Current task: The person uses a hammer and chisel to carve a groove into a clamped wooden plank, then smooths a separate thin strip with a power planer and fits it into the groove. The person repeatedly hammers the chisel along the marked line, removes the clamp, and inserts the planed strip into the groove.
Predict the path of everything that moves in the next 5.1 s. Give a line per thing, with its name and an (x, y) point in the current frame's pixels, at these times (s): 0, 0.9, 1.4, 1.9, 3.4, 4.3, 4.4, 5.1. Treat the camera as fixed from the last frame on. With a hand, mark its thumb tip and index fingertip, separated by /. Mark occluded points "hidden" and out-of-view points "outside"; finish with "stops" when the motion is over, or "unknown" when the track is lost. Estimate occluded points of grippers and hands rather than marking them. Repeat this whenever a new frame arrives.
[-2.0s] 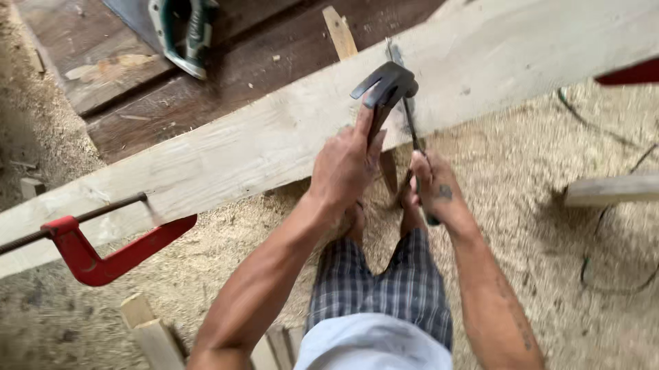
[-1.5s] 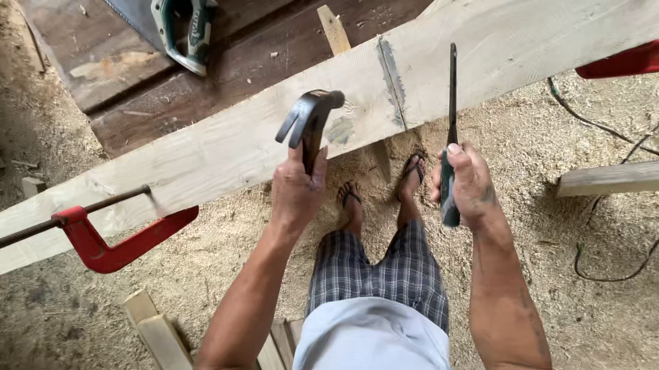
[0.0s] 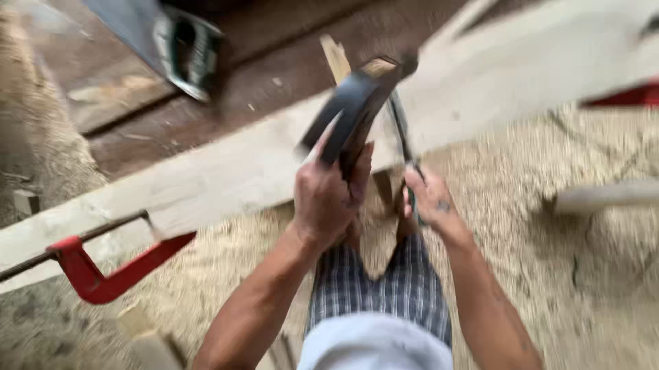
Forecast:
claw hammer with wooden handle: (352, 134) (480, 257) outside outside outside outside outside outside
long thin chisel with green handle: (408, 159) (604, 305) outside outside outside outside outside hidden
left hand: (370, 145)/(355, 123) (479, 272)/(472, 267) outside outside outside outside outside outside
right hand: (406, 165)/(400, 176) (578, 307)/(581, 325) outside outside outside outside outside outside

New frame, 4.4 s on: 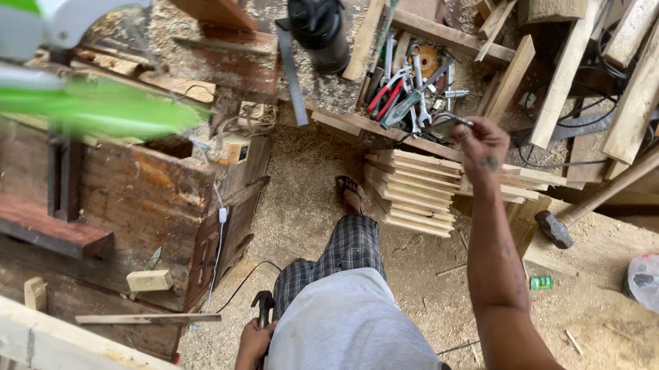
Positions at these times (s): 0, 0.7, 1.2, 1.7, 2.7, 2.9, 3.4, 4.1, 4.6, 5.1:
claw hammer with wooden handle: (263, 317) outside outside outside outside outside outside outside outside outside
small flat metal blade: (458, 119) (224, 322) (88, 343) (35, 342) (44, 327) (38, 336) (34, 337) (43, 334) (42, 333) (41, 340)
left hand: (276, 320)/(268, 328) outside outside outside outside outside outside outside outside outside
right hand: (461, 123)/(457, 123) (225, 323)/(220, 321) (93, 345)/(84, 340) (31, 335)/(29, 338) (46, 327)/(39, 332) (41, 334)/(33, 336) (40, 333)/(35, 337) (45, 329)/(39, 332) (45, 330)/(35, 331) (42, 334)/(37, 338)

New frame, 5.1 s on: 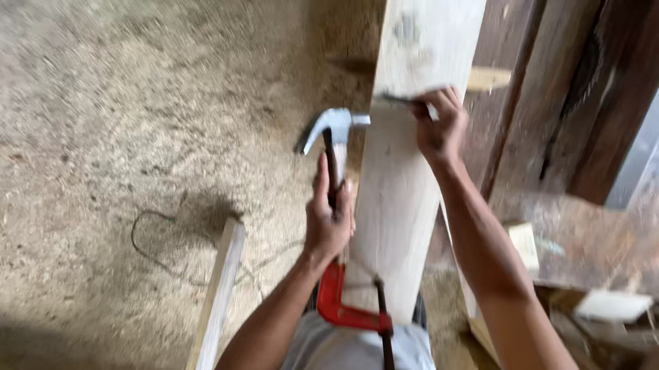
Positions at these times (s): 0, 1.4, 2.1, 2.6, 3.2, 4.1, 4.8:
claw hammer with wooden handle: (336, 170) (335, 140) (356, 145) (337, 152) (410, 136) (390, 146) (389, 163)
small flat metal blade: (406, 101) (399, 98) (433, 86) (439, 103) (445, 105) (439, 102) (590, 90)
left hand: (348, 187)/(324, 153) (349, 150)/(353, 158) (374, 157)/(363, 174) (353, 164)/(350, 171) (410, 158)/(395, 157) (398, 148)/(398, 165) (402, 184)/(403, 192)
right hand: (418, 103)/(418, 101) (399, 102)/(402, 96) (429, 85)/(433, 88) (452, 98)/(452, 96) (447, 103)/(445, 104) (446, 102)/(447, 99) (566, 99)/(581, 93)

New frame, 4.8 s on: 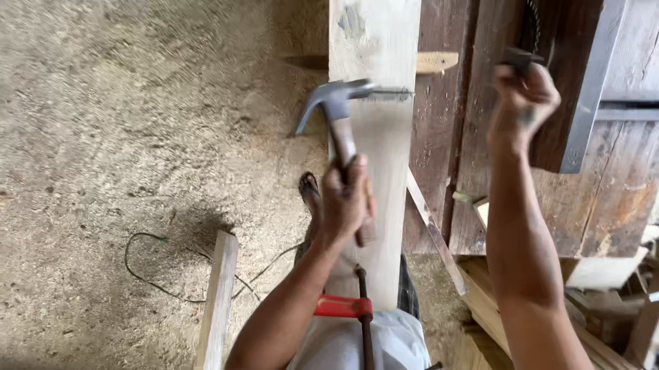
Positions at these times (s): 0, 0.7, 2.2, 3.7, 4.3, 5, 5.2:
claw hammer with wooden handle: (345, 149) (316, 136) (329, 140) (328, 157) (384, 115) (390, 133) (397, 139)
small flat metal blade: (521, 61) (374, 88) (379, 91) (406, 93) (417, 82) (424, 98) (422, 96)
left hand: (359, 167)/(363, 175) (335, 165)/(324, 166) (338, 147)/(338, 163) (344, 176)/(339, 185) (378, 151)/(369, 148) (390, 157)/(376, 157) (404, 151)/(395, 144)
right hand: (503, 72)/(513, 65) (382, 87)/(384, 88) (379, 85)/(384, 90) (415, 89)/(416, 88) (422, 83)/(420, 89) (429, 92)/(425, 93) (430, 90)/(426, 85)

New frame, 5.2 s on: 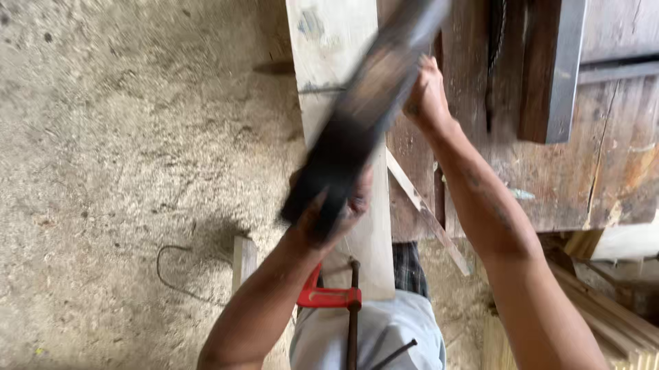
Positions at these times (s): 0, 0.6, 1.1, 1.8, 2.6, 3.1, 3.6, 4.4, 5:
claw hammer with wooden handle: (355, 134) (314, 133) (293, 131) (344, 135) (354, 125) (341, 127) (381, 151) (323, 247) (327, 211)
small flat metal blade: (393, 85) (387, 81) (391, 84) (390, 83) (397, 82) (394, 77) (412, 94) (411, 170) (333, 67)
left hand: (362, 144)/(355, 138) (327, 140)/(322, 143) (316, 134)/(328, 144) (350, 138)/(351, 154) (366, 146)/(358, 153) (365, 136)/(368, 156) (385, 158)/(387, 166) (327, 258)/(308, 248) (321, 237)/(314, 219)
right hand: (397, 79)/(392, 74) (391, 73)/(398, 73) (452, 89)/(456, 85) (390, 79)/(395, 82) (393, 84)/(396, 87) (397, 79)/(401, 81) (404, 93)/(407, 87) (408, 177)/(408, 169) (347, 81)/(345, 79)

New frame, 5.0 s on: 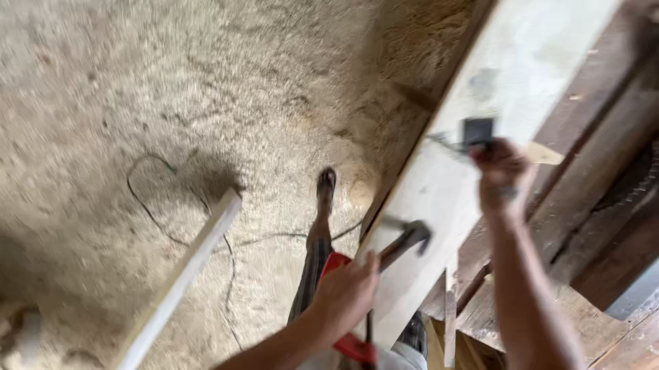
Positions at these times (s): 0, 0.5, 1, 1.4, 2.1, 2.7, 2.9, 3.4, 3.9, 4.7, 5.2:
claw hammer with wooden handle: (386, 257) (348, 257) (291, 199) (367, 170) (375, 205) (413, 175) (408, 177) (407, 167) (442, 157) (338, 152) (334, 151)
small flat metal blade: (478, 133) (526, 177) (461, 147) (449, 140) (445, 137) (448, 142) (444, 144) (450, 147) (452, 142) stops
left hand: (368, 279)/(367, 256) (333, 268)/(342, 247) (288, 209)/(289, 211) (366, 200)/(354, 187) (409, 227)/(407, 205) (414, 195)/(394, 195) (402, 202)/(389, 215) (398, 190)/(391, 173) (423, 187)/(411, 167) (352, 156)/(357, 170) (354, 161)/(360, 176)
right hand: (481, 153)/(482, 151) (522, 188)/(526, 185) (473, 155)/(468, 147) (459, 149)/(459, 146) (447, 146)/(453, 147) (451, 134)/(459, 136) (446, 149)/(450, 149) (441, 151)/(452, 154) (486, 177)/(507, 165) (453, 150)/(465, 145) (452, 163)/(473, 142)

